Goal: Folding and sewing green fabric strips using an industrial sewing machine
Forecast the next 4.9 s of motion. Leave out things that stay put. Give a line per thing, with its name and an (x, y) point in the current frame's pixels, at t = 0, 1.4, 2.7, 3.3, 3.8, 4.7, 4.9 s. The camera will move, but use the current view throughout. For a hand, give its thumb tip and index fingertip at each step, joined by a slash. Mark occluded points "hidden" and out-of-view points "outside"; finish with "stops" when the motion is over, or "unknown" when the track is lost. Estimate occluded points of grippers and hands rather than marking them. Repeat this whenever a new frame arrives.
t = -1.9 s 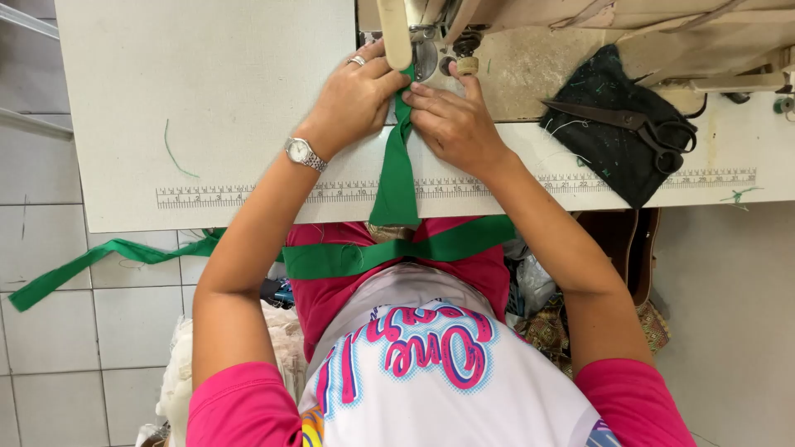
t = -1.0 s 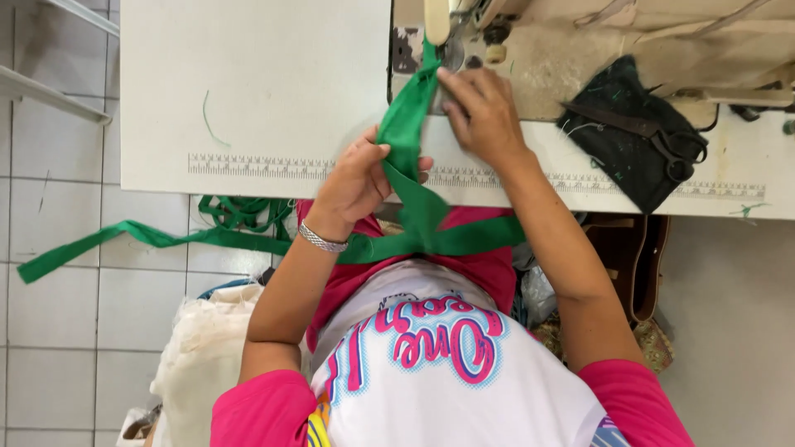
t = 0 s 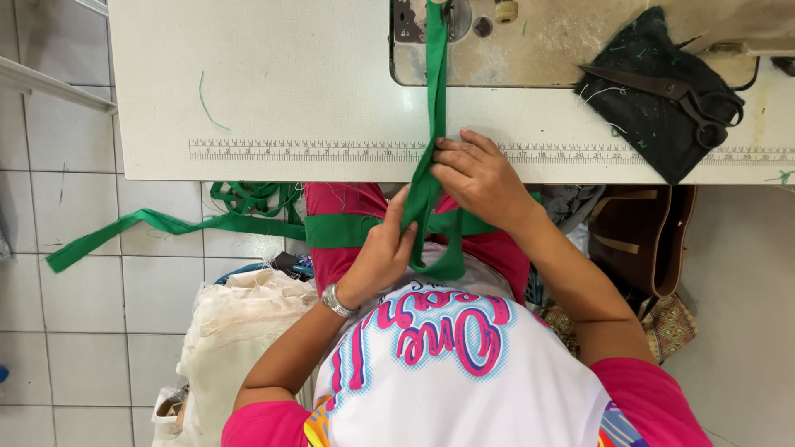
green fabric strip: (425, 180) (441, 125) (440, 118) (436, 104) (427, 112) (424, 133) (422, 144)
left hand: (412, 228)/(410, 186) (438, 153)/(452, 132) (423, 86)/(442, 84) (432, 77)/(443, 72) (424, 49)/(437, 45) (428, 184)/(420, 167) (429, 200)/(410, 168)
right hand: (431, 170)/(432, 170) (447, 172)/(443, 173) (447, 163)/(447, 174) (441, 133)/(439, 133) (439, 85)/(437, 87) (442, 115)/(442, 88) (435, 160)/(426, 158)

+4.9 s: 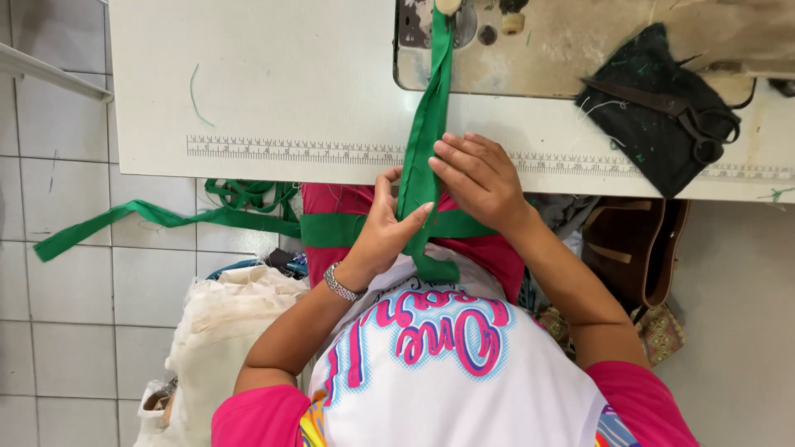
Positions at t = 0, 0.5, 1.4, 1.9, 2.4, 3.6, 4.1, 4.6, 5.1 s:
green fabric strip: (424, 149) (440, 119) (444, 119) (442, 112) (440, 112) (427, 108) (426, 133) (439, 122) (441, 113)
left hand: (428, 204)/(410, 172) (434, 184)/(435, 178) (433, 104)/(447, 95) (440, 73)/(455, 60) (438, 79)/(455, 64) (426, 134)/(418, 121) (432, 201)/(423, 181) (436, 206)/(435, 198) (435, 216)/(437, 195)
right hand: (436, 166)/(427, 164) (440, 176)/(438, 177) (443, 175)/(446, 180) (445, 161)/(444, 159) (448, 135)/(445, 135) (451, 99)/(448, 73) (438, 178)/(431, 172) (438, 187)/(439, 192) (437, 187)/(442, 190)

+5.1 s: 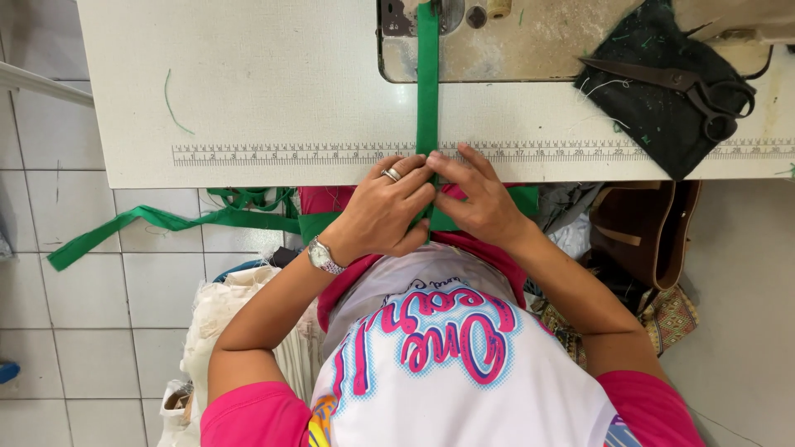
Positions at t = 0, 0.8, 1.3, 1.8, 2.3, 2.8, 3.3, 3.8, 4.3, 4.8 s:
green fabric strip: (427, 112) (429, 104) (424, 122) (425, 95) (432, 87) (431, 92) (428, 91) (427, 92) (426, 93) (429, 56)
left hand: (428, 220)/(429, 197) (426, 67)/(440, 52) (432, 72)/(444, 58) (425, 69)/(441, 49) (425, 157)/(427, 136) (412, 161)/(407, 160) (409, 162)/(403, 161) (410, 164)/(404, 163) (404, 158)/(398, 162) (448, 112)/(445, 109)
right hand: (427, 190)/(433, 192) (433, 166)/(439, 170) (432, 125)/(438, 129) (432, 122)/(434, 109) (430, 165)/(436, 136) (457, 105)/(465, 72) (447, 92)/(446, 91) (441, 85)/(447, 88) (423, 195)/(432, 167) (439, 156)/(431, 142)

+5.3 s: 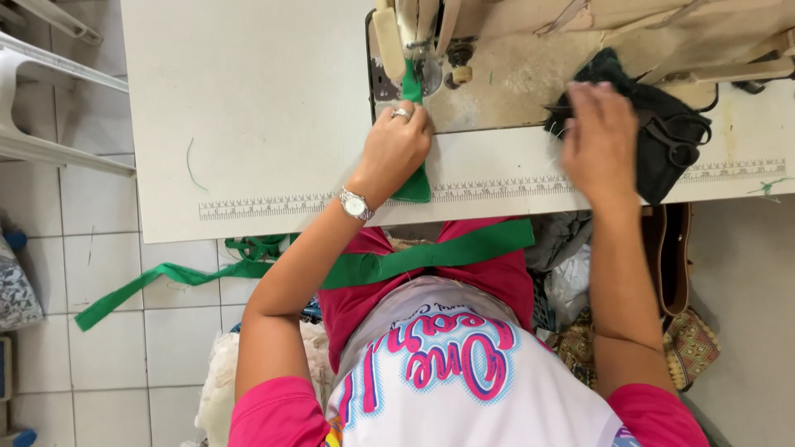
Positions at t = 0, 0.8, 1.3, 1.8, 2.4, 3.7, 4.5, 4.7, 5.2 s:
dark metal scissors: (643, 122) (560, 122) (481, 118) (477, 122) (515, 131) (624, 122) stops
left hand: (413, 121)/(412, 135) (416, 118)/(416, 117) (413, 114)/(414, 112) (417, 116)/(418, 116) (434, 180)/(429, 172) (429, 203)/(426, 200) (412, 219)/(403, 207) (424, 200)/(402, 198) (436, 206)/(426, 198)
right hand: (579, 121)/(574, 86) (522, 116)/(520, 104) (435, 116)/(453, 105) (431, 120)/(447, 110) (464, 123)/(478, 115) (428, 192)/(418, 185) (425, 205)/(434, 182) (425, 205)/(426, 190) (422, 214)/(426, 208)

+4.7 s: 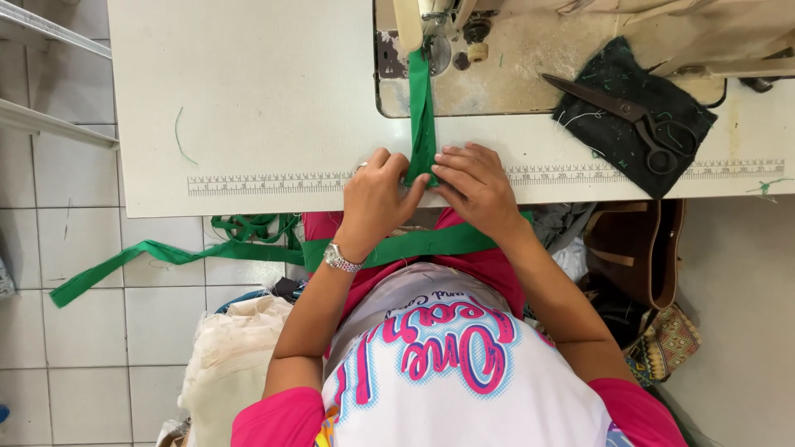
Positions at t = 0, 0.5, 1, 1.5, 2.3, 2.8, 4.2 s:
green fabric strip: (422, 122) (423, 118) (423, 112) (421, 110) (420, 111) (426, 93) (424, 65)
left hand: (428, 180)/(404, 177) (440, 186)/(429, 178) (431, 183)/(426, 176) (424, 183)/(431, 168) (412, 121)/(428, 112) (422, 102)/(436, 88) (410, 109)/(429, 97)
right hand: (427, 186)/(430, 170) (424, 194)/(429, 188) (422, 197)/(426, 189) (428, 198)/(430, 188) (423, 188)/(429, 183) (430, 158)/(434, 150) (427, 126)/(430, 109)

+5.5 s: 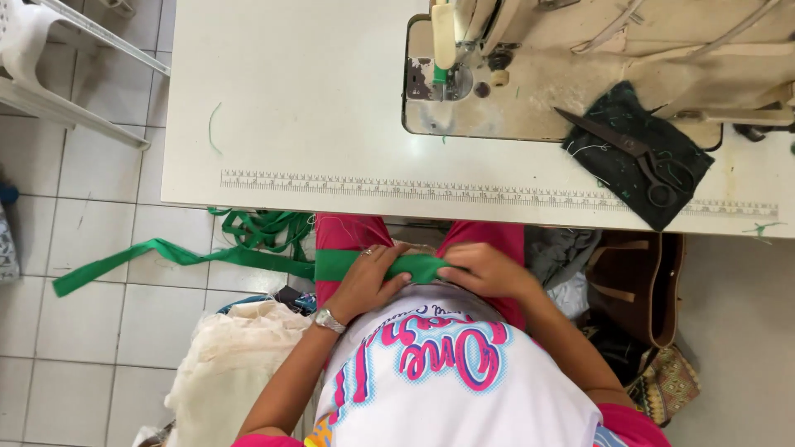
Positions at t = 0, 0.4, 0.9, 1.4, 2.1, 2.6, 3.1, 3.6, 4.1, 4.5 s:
green fabric strip: (304, 268) (391, 281) (270, 327) (354, 308) (454, 263) (377, 240) (434, 321) (632, 189) (640, 162) (631, 201)
dark metal scissors: (636, 149) (636, 149) (636, 149) (636, 149) (636, 149) (636, 149) (628, 140) (565, 212) (558, 210) (637, 188)
left hand: (410, 277)/(409, 247) (340, 276)/(347, 256) (64, 362)/(75, 363) (378, 251)/(384, 229) (418, 265)/(427, 247) (343, 240)/(336, 250) (414, 276)/(409, 271) (498, 216)/(485, 209) (522, 217)/(511, 208) (560, 249)/(551, 228)
right hand: (440, 270)/(458, 278) (737, 250)/(715, 243) (400, 276)/(399, 246) (416, 248)/(400, 226) (745, 164)/(734, 133) (547, 180)/(555, 130) (615, 143)/(615, 127) (542, 212)/(565, 204) (538, 205)/(554, 197) (597, 168)/(601, 151)

